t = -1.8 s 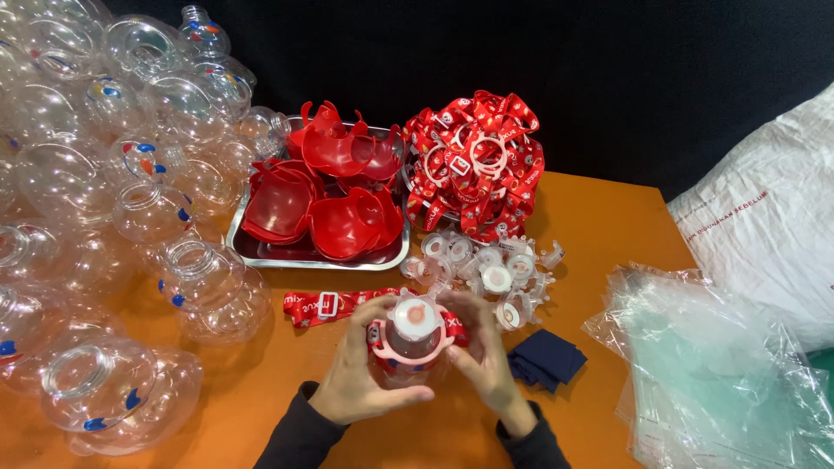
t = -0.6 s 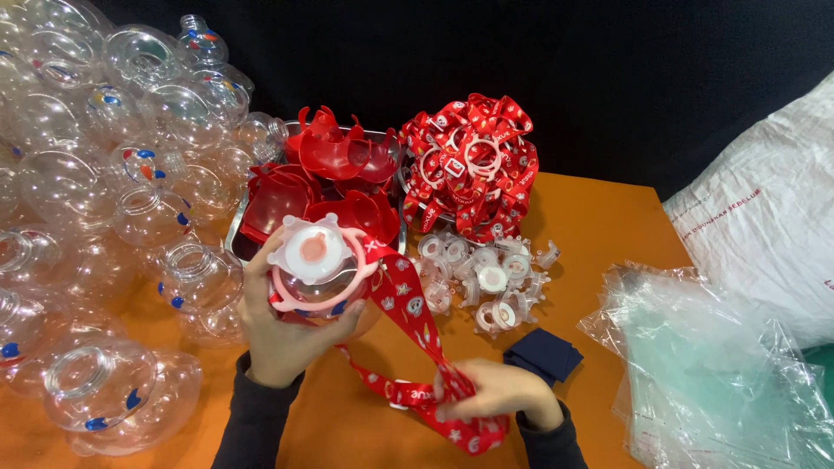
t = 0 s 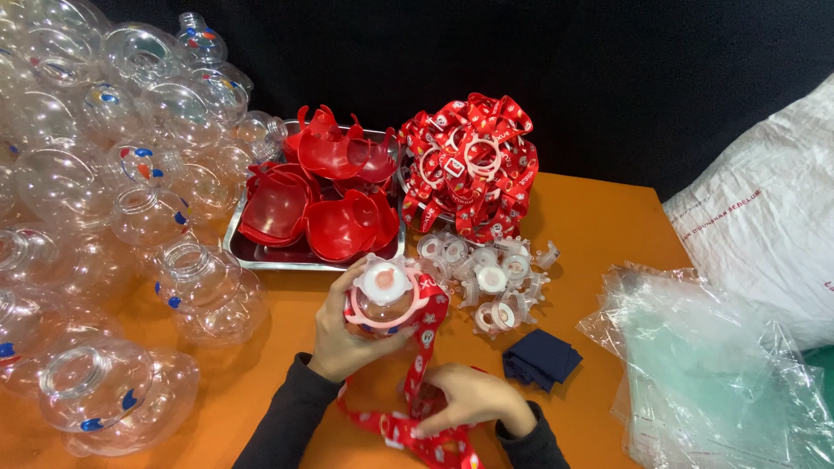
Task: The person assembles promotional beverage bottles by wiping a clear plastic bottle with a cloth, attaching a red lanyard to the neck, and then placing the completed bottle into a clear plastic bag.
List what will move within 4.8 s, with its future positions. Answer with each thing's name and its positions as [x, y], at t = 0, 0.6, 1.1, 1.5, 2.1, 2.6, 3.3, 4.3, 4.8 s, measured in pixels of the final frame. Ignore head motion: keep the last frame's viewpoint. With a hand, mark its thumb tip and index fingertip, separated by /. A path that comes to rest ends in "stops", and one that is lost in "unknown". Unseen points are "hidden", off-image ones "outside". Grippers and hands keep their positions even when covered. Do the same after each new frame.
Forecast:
clear plastic bottle with white cap: [384, 305] [404, 328] [402, 325] [404, 329] stops
red lanyard with pink ring: [417, 391] [436, 401] [433, 401] [436, 403] [438, 403] [438, 402] [441, 399] [433, 404] [430, 404]
left hand: [410, 332]/[366, 268] [421, 371]/[392, 280] [384, 288]/[380, 285] [388, 287]/[375, 305] [380, 284]/[383, 300] [377, 287]/[384, 302] [379, 290]/[381, 309] [374, 296]/[403, 291] [416, 353]/[399, 288]
right hand: [414, 434]/[422, 410] [458, 318]/[444, 298] [431, 289]/[426, 279] [425, 297]/[432, 306] [436, 287]/[435, 300] [438, 288]/[436, 300] [441, 295]/[438, 304] [442, 305]/[427, 302] [437, 302]/[419, 299]

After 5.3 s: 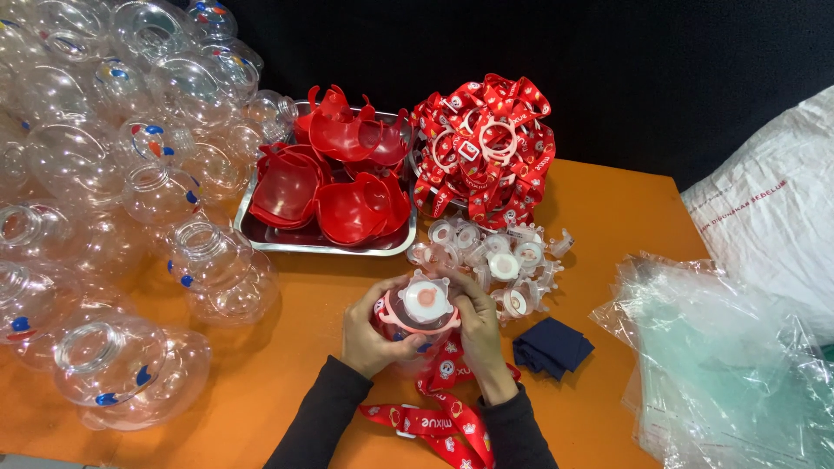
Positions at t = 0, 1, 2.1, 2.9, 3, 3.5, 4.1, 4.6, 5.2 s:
clear plastic bottle with white cap: [418, 324] [418, 329] [417, 327] [413, 329] [416, 332] [422, 334] [424, 334] [428, 338] [433, 338]
red lanyard with pink ring: [440, 397] [441, 404] [441, 407] [440, 409] stops
left hand: [430, 341]/[408, 280] [422, 339]/[404, 288] [419, 357]/[384, 299] [415, 357]/[379, 302] [417, 361]/[376, 307] [418, 364]/[391, 325] [420, 360]/[388, 339] [425, 365]/[385, 346] [425, 368]/[402, 334]
right hand: [454, 299]/[436, 269] [424, 362]/[450, 297] [428, 351]/[447, 296] [425, 348]/[448, 304] [428, 348]/[444, 308] [437, 359]/[450, 344] [440, 363]/[449, 360] [443, 367]/[451, 363] [452, 364]/[466, 351]

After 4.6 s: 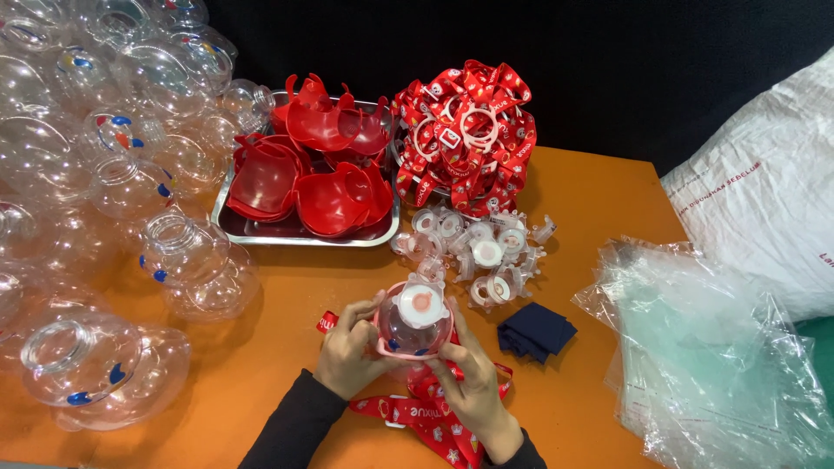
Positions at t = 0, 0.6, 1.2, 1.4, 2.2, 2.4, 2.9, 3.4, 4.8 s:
left hand: [412, 357]/[371, 340] [412, 360]/[388, 327] [409, 355]/[391, 327] [404, 352]/[392, 338] [395, 343]/[386, 295] [431, 377]/[404, 281] [424, 375]/[412, 297] [422, 368]/[405, 287] [424, 377]/[404, 291]
right hand: [429, 358]/[438, 354] [439, 355]/[452, 342] [427, 361]/[424, 356] [429, 363]/[428, 358] [473, 343]/[465, 325] [451, 329]/[444, 276] [422, 365]/[435, 290] [425, 372]/[426, 300] [448, 345]/[446, 328]

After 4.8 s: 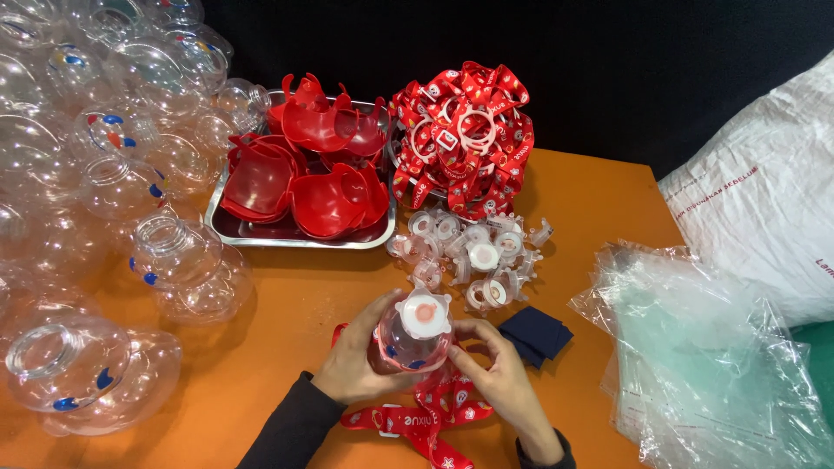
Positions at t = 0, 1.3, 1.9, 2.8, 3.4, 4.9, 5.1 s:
red lanyard with pink ring: [430, 410] [433, 408] [435, 410] [434, 408] [434, 406] [445, 403] [449, 402]
left hand: [425, 380]/[405, 294] [400, 346]/[399, 292] [381, 328]/[383, 313] [383, 312]/[368, 324] [381, 313]/[390, 311] [434, 354]/[407, 286] [438, 359]/[413, 285]
right hand: [449, 348]/[447, 331] [434, 354]/[450, 305] [441, 355]/[444, 318] [438, 358]/[442, 313] [443, 346]/[441, 309] [458, 349]/[457, 353] [468, 351]/[463, 355]

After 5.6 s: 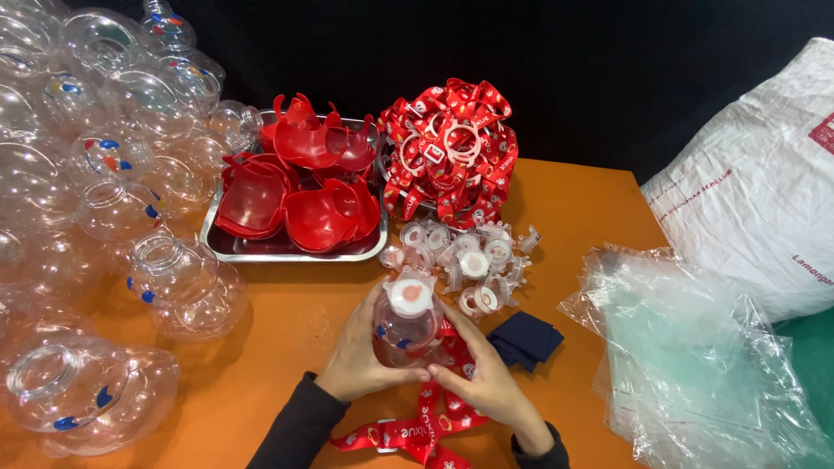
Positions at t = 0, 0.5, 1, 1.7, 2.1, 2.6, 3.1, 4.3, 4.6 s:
clear plastic bottle with white cap: [407, 326] [417, 334] [427, 339] [418, 351] [415, 355] [412, 351] [401, 332] [393, 343] [395, 344]
left hand: [430, 375]/[395, 273] [378, 321]/[377, 319] [374, 333]/[352, 358] [406, 391]/[396, 319] [406, 388]/[397, 322] [403, 386]/[395, 317] [392, 359]/[383, 299] [388, 369]/[383, 300] [385, 368]/[381, 300]
right hand: [427, 365]/[438, 299] [397, 361]/[431, 294] [412, 363]/[432, 317] [398, 386]/[427, 307] [402, 387]/[423, 304] [421, 375]/[422, 313] [421, 358]/[429, 310] [553, 290]/[564, 269] [589, 322]/[588, 308]

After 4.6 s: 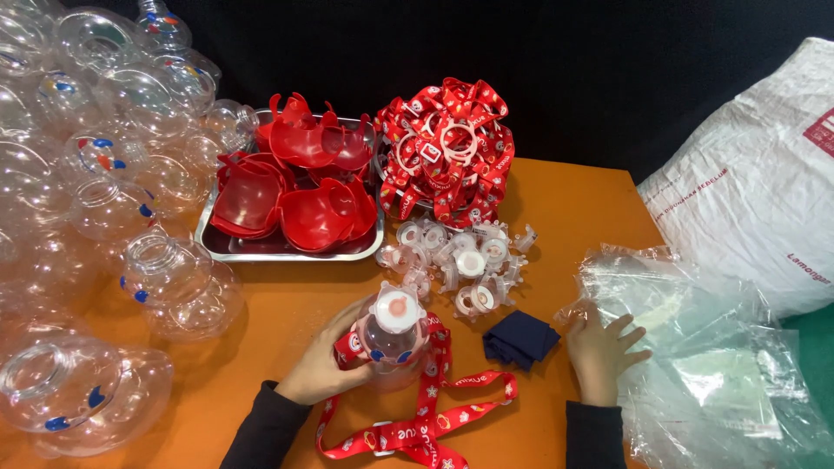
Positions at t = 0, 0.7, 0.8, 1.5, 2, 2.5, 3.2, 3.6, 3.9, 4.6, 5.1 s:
clear plastic bag: [658, 326] [637, 281] [627, 254] [416, 247] [402, 249] [394, 246] [373, 255] [367, 252] [353, 259] [360, 242] [382, 235]
left hand: [383, 366]/[379, 298] [366, 370]/[363, 287] [331, 338]/[353, 271] [360, 249]/[373, 246] [306, 231]/[318, 235] [351, 257]/[342, 234] [331, 261]/[340, 246] [404, 290]/[404, 272] [404, 295]/[406, 272] [396, 294]/[403, 280] [369, 259]/[372, 255]
right hand: [586, 320]/[585, 307] [627, 298]/[621, 288] [615, 291]/[614, 285] [474, 290]/[471, 284] [490, 286]/[483, 277] [477, 292]/[477, 289] [471, 304]/[452, 293] [444, 293]/[428, 286] [415, 295]/[399, 284] [413, 284]/[415, 268] [418, 278]/[415, 275]

